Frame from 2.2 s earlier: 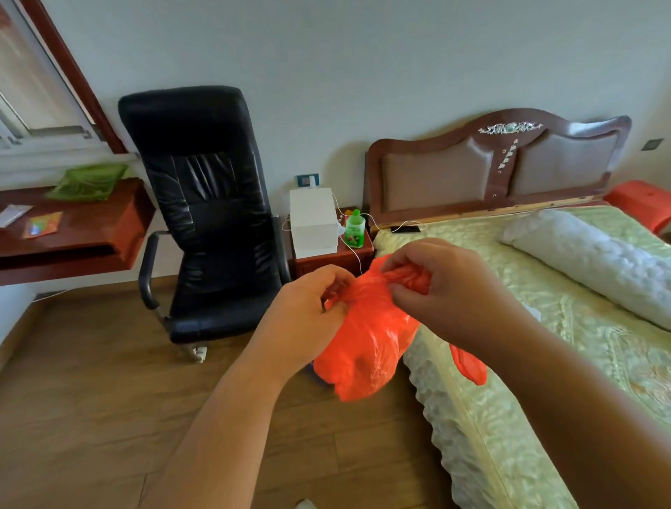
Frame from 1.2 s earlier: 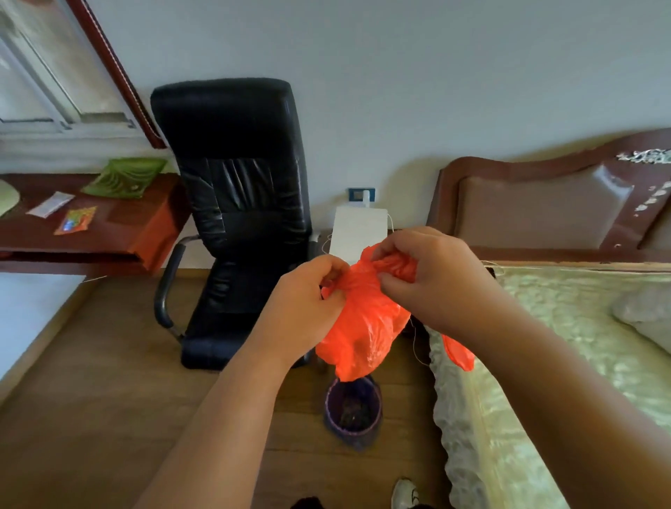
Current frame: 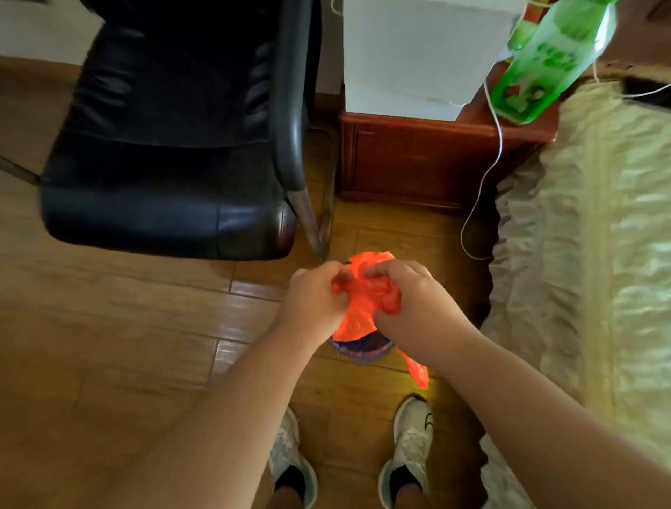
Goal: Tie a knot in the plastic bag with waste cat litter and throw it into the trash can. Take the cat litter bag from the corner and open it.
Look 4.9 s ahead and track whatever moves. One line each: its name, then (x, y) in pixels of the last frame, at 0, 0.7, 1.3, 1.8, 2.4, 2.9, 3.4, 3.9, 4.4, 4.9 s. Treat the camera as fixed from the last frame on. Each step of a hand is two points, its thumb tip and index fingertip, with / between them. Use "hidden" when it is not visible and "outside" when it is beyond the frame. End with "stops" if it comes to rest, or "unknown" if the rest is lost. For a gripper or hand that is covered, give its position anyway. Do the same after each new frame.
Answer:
left hand: (341, 294)/(355, 283) (363, 326)/(359, 293) (351, 306)/(349, 293) (360, 319)/(355, 297) (356, 310)/(347, 285) (352, 298)/(352, 299) unknown
right hand: (385, 313)/(364, 270) (369, 308)/(375, 286) (371, 303)/(375, 292) (367, 323)/(356, 290) (361, 316)/(358, 293) (365, 298)/(365, 283) unknown

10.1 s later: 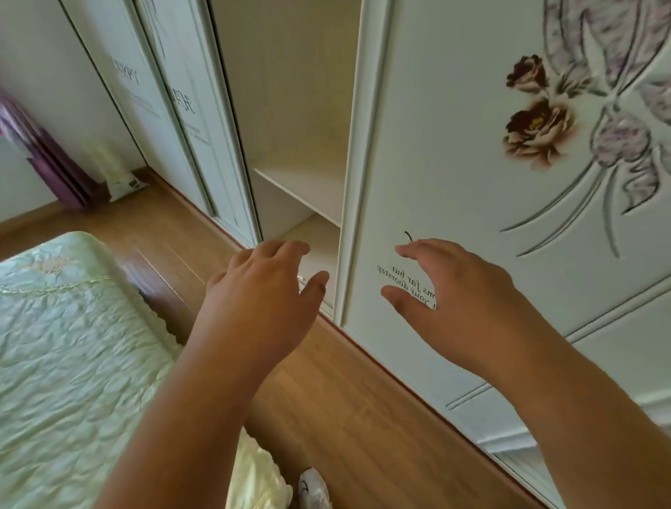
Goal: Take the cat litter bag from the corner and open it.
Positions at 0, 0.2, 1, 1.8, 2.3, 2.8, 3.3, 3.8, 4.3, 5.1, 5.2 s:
left hand: (328, 268)/(309, 237) (277, 218)/(261, 192) (178, 116)/(140, 100) (69, 69)/(48, 63) (19, 43)/(4, 40) (24, 20)/(10, 20) (15, 14)/(5, 16) outside outside outside outside
right hand: (386, 279)/(396, 239) (332, 222)/(342, 192) (203, 117)/(194, 102) (101, 63)/(101, 52) (49, 43)/(48, 33) (43, 19)/(39, 12) (47, 17)/(45, 12) outside outside outside outside

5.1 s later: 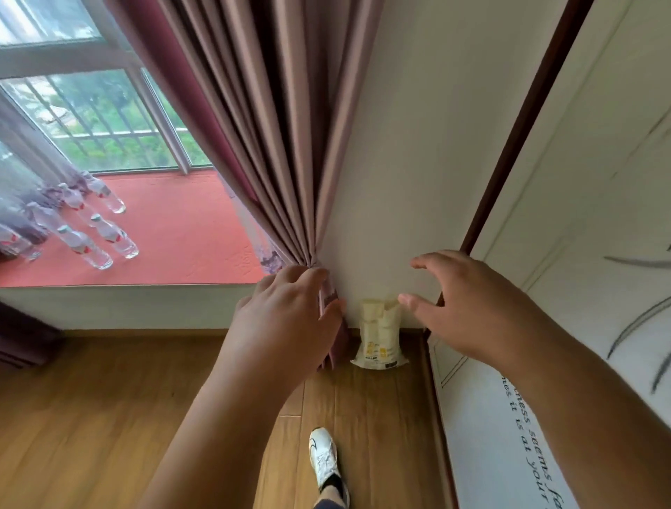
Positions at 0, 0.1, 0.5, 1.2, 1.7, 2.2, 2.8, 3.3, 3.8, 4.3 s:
white and yellow cat litter bag: (380, 336) (380, 336) (380, 336) (380, 336) (380, 336) (379, 337) (379, 346) (378, 353) stops
left hand: (342, 292)/(329, 262) (346, 262)/(338, 236) (367, 198)/(364, 185) (370, 238)/(364, 230) (362, 293)/(364, 292) (369, 312)/(365, 305) (365, 325)/(365, 317) (363, 326)/(365, 319) (360, 325)/(356, 330) (362, 321)/(362, 325)
right hand: (400, 289)/(409, 252) (397, 259)/(408, 228) (396, 203)/(409, 185) (383, 217)/(390, 207) (388, 281)/(390, 271) (380, 311)/(384, 298) (381, 317)/(386, 314) (384, 326)/(383, 325) stops

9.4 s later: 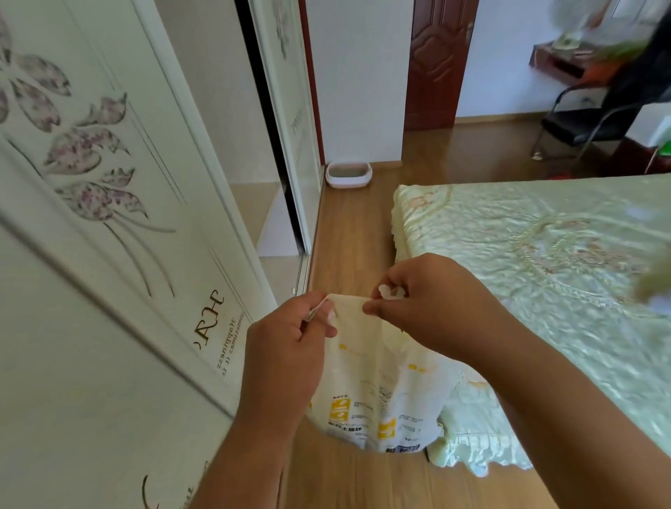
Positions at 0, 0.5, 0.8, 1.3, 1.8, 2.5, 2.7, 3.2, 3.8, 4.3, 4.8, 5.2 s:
white and yellow cat litter bag: (380, 378) (367, 287) (338, 250) (331, 200) (350, 157) (346, 119) (345, 112) (355, 97) (356, 86) (345, 83) (345, 85) (348, 93)
left hand: (324, 301)/(330, 293) (332, 227)/(338, 222) (318, 194)/(325, 190) (316, 163)/(320, 162) (329, 127)/(334, 126) (337, 98)/(340, 98) (336, 92)/(339, 92) (343, 77)/(346, 78) (345, 72)/(347, 72) (338, 73)/(341, 73) (339, 76)/(340, 78) (342, 87)/(343, 89)
right hand: (362, 300)/(376, 306) (364, 229)/(379, 235) (343, 197)/(354, 204) (336, 166)/(342, 170) (347, 128)/(353, 133) (349, 98)/(354, 99) (348, 93)/(353, 96) (354, 79)/(357, 83) (355, 72)/(358, 76) (347, 74)/(350, 77) (345, 76)/(348, 78) (349, 88)/(351, 90)

